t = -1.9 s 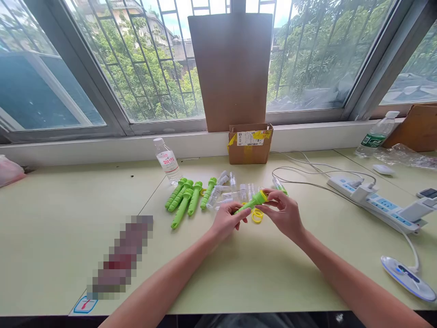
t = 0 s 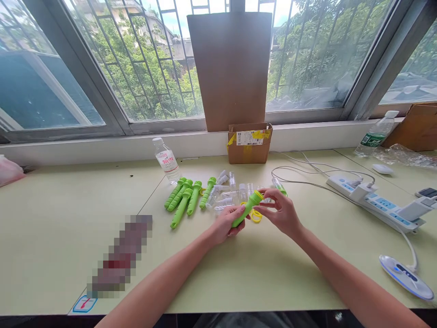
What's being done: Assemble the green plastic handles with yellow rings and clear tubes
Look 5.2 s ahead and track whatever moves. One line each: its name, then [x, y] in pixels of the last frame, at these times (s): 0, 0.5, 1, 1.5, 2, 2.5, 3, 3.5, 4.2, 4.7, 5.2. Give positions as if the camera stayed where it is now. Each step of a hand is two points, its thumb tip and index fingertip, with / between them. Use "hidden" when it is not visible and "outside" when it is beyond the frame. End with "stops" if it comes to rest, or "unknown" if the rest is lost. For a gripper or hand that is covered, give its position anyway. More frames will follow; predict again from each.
left hand: [245, 204]/[249, 218] [253, 214]/[250, 213] [248, 209]/[248, 214] [245, 205]/[249, 217] [252, 213]/[246, 215] [247, 207]/[251, 218] [252, 214]/[246, 213] [248, 208]/[248, 222] [250, 208]/[252, 219] [246, 204]/[250, 220] [253, 211]/[254, 216]

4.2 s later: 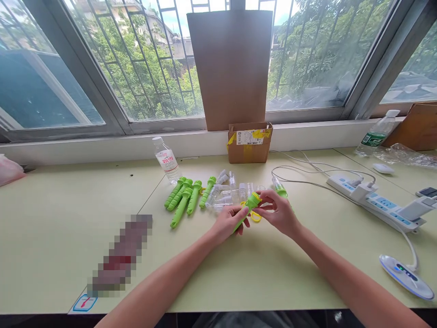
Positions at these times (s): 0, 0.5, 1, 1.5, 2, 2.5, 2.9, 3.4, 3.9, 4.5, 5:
left hand: [249, 208]/[252, 219] [245, 204]/[249, 220] [252, 211]/[254, 215] [253, 216]/[247, 214] [249, 207]/[254, 217] [252, 210]/[250, 215] [246, 205]/[249, 218] [249, 208]/[249, 213] [251, 210]/[249, 216] [249, 208]/[249, 219] [253, 213]/[245, 214]

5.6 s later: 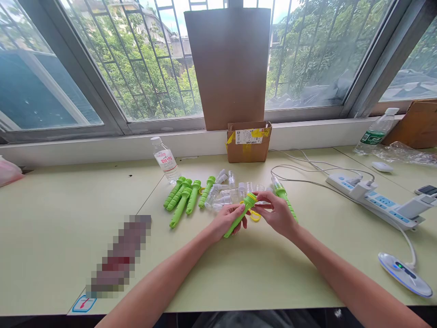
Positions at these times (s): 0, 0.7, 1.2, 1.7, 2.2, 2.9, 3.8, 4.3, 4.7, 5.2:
green plastic handle: [240, 215] [241, 214] [241, 213] [245, 203] [245, 205] stops
left hand: [246, 205]/[250, 216] [250, 208]/[250, 220] [248, 207]/[249, 216] [249, 211]/[245, 207] [248, 209]/[244, 213] [246, 205]/[247, 213] [247, 206]/[243, 213] [248, 205]/[244, 214] [248, 208]/[243, 211] [246, 205]/[247, 217]

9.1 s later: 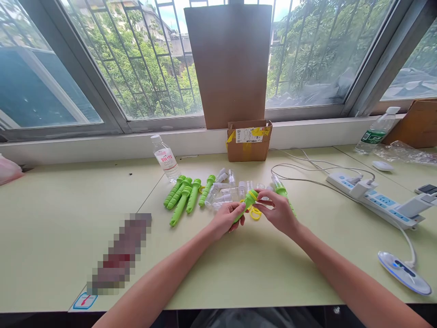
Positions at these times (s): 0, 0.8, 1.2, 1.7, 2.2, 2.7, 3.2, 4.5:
left hand: [247, 204]/[248, 215] [250, 207]/[251, 213] [253, 212]/[248, 211] [250, 207]/[249, 217] [250, 209]/[247, 213] [252, 210]/[245, 211] [248, 204]/[249, 215] [251, 208]/[243, 211]

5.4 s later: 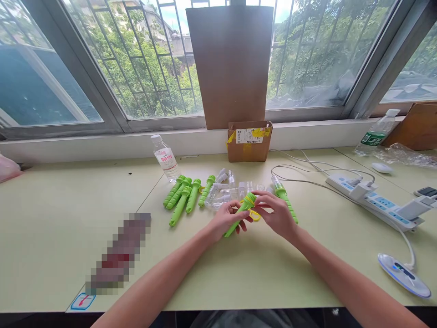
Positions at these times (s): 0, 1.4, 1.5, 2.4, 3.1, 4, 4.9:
left hand: [252, 212]/[246, 212] [253, 212]/[244, 211] [251, 210]/[246, 212] [247, 204]/[250, 213] [248, 205]/[251, 213] [248, 205]/[247, 211] [252, 208]/[247, 210]

